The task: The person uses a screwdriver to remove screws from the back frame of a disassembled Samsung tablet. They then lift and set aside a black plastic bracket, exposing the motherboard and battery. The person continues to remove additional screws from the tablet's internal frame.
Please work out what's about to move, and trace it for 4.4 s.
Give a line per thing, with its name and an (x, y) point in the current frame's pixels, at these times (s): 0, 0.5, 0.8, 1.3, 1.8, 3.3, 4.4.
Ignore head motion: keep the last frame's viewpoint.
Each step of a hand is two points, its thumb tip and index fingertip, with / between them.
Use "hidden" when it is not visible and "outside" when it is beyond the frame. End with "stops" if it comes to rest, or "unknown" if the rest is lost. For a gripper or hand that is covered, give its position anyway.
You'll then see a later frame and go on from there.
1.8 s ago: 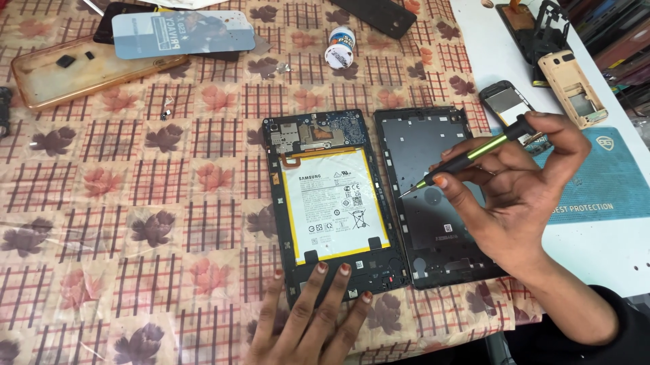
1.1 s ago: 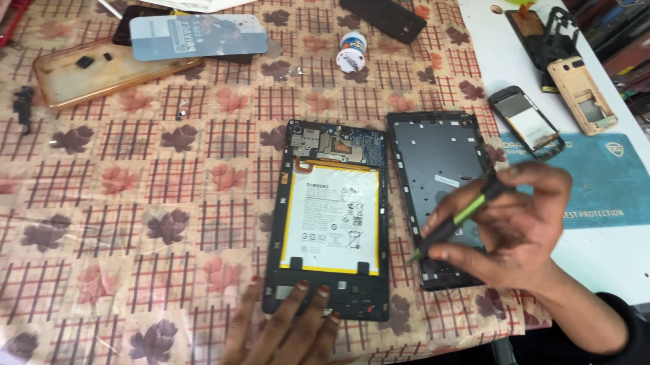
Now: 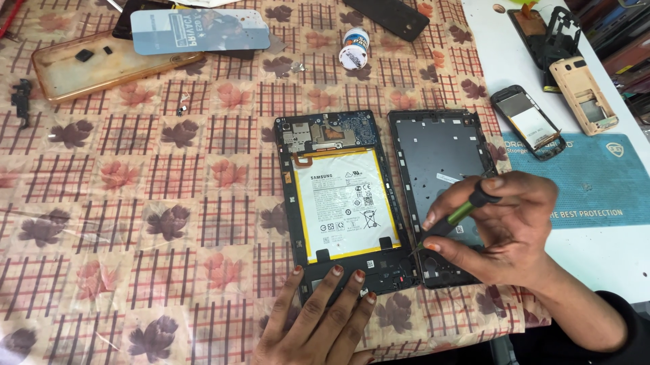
green and black screwdriver: (454, 218) (463, 227) (460, 227) (458, 218) (457, 222) (474, 193) (444, 233)
right hand: (435, 243)/(491, 187) (467, 239)/(498, 199) (469, 254)/(506, 200) (462, 229)/(502, 182) (460, 240)/(499, 186) (451, 209)/(456, 192) (436, 261)/(470, 207)

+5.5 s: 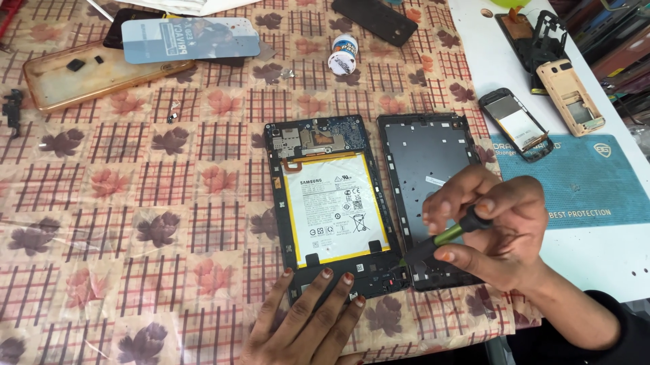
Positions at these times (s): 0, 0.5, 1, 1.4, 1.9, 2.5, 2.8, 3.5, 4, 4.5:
green and black screwdriver: (439, 240) (436, 258) (435, 263) (436, 244) (442, 243) (463, 192) (451, 186) (461, 186) (462, 191) (455, 194)
left hand: (363, 355)/(351, 301) (386, 352)/(371, 282) (387, 352)/(368, 285) (389, 352)/(371, 284) (388, 354)/(370, 286) stops
right hand: (440, 254)/(480, 205) (436, 289)/(481, 246) (437, 282)/(462, 249) (447, 258)/(498, 217) (454, 252)/(495, 212) (474, 198)/(520, 159) (447, 203)/(467, 168) (431, 205)/(437, 184) (427, 203)/(438, 187) (427, 211)/(453, 182)

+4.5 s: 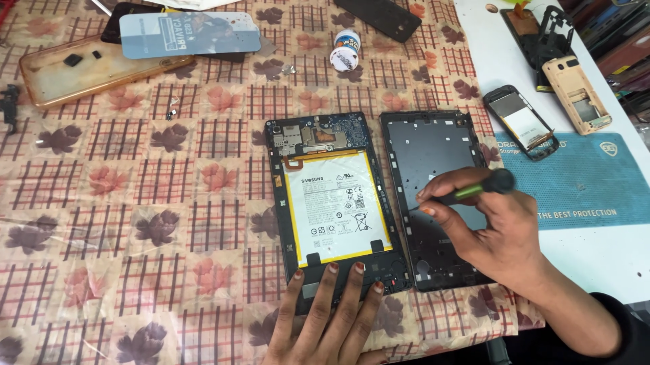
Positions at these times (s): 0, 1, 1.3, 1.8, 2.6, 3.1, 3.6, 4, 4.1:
green and black screwdriver: (461, 195) (498, 178) (451, 224) (449, 279) (476, 273) (464, 299) (448, 318) (468, 293) (468, 292)
opened Samsung tablet with exposed battery: (335, 204) (336, 204) (335, 205) (336, 207) (331, 212) (333, 212) (323, 218) (315, 221) (309, 223)
black plastic bracket: (345, 283) (345, 283) (345, 283) (345, 283) (345, 283) (337, 296) (317, 303) (296, 303) (278, 300)
left hand: (386, 355)/(374, 285) (385, 355)/(370, 287) (382, 354)/(365, 287) (360, 327)/(355, 290) (347, 335)/(351, 319) (352, 334)/(356, 318) (372, 341)/(381, 326) (363, 348)/(363, 325) (351, 350)/(349, 327)
right hand: (432, 212)/(460, 182) (447, 197)/(456, 181) (430, 264)/(473, 189) (415, 306)/(495, 262) (440, 279)/(523, 256) (486, 281)/(437, 271) (492, 304)/(416, 287) (447, 295)/(529, 276) (446, 295)/(533, 274)

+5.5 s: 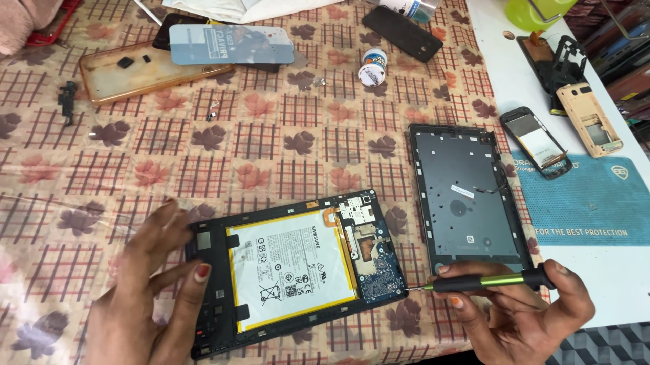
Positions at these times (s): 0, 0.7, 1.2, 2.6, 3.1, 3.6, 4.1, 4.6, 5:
left hand: (195, 267)/(163, 213) (190, 255)/(170, 215) (181, 263)/(163, 217) (186, 285)/(173, 230) (198, 305)/(171, 246) (225, 347)/(195, 270) (195, 346)/(195, 304) (199, 339)/(190, 318) (196, 341)/(192, 305)

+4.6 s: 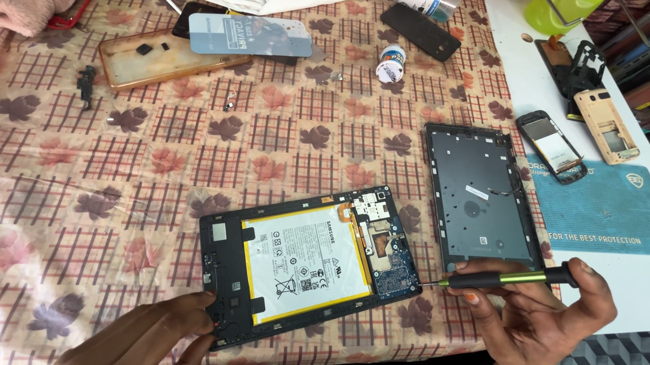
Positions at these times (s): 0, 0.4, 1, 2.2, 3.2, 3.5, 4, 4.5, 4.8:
green and black screwdriver: (501, 279) (500, 279) (500, 279) (500, 279) (501, 280) (501, 280) (501, 283) (501, 294) (489, 291)
black plastic bracket: (219, 282) (219, 281) (219, 282) (210, 281) (146, 242) stops
left hand: (210, 328)/(202, 307) (208, 329)/(205, 294) (208, 328)/(199, 308) (186, 344)/(178, 326) (158, 282)/(125, 252) (217, 327)/(202, 275) (254, 315)/(234, 254) (386, 342)/(380, 299) (387, 338)/(380, 300)
right hand: (480, 286)/(560, 261) (478, 286)/(556, 259) (480, 286)/(560, 259) (479, 287)/(558, 260) (478, 288)/(556, 261) (479, 288)/(558, 258) (479, 289)/(556, 261) (475, 301)/(562, 269) (466, 302)/(548, 271)

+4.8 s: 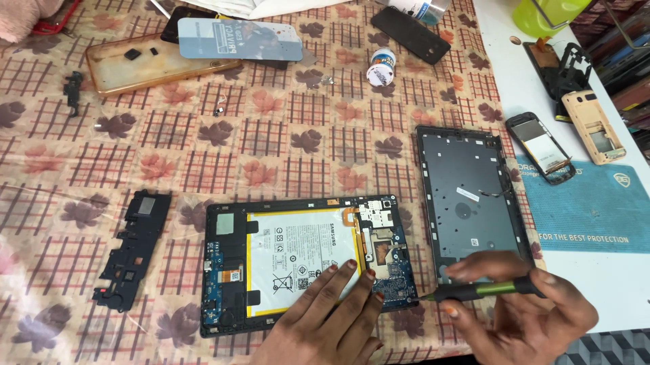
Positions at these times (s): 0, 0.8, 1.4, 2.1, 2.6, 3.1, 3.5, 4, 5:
green and black screwdriver: (477, 291) (457, 307) (475, 307) (475, 313) (497, 306) (518, 259) (524, 278) (436, 294) (423, 298)
left hand: (378, 341)/(371, 302) (376, 337)/(370, 302) (375, 336)/(370, 303) (375, 338)/(369, 302) (375, 337)/(369, 303) (375, 337)/(367, 303) (374, 340)/(368, 306) (368, 334)/(366, 320) (372, 337)/(368, 314)
right hand: (455, 303)/(533, 270) (458, 319)/(486, 297) (480, 329)/(518, 301) (481, 317)/(518, 288) (492, 306)/(558, 295) (510, 253)/(578, 253) (490, 272)/(574, 271) (419, 300)/(475, 268) (469, 286)/(423, 283)

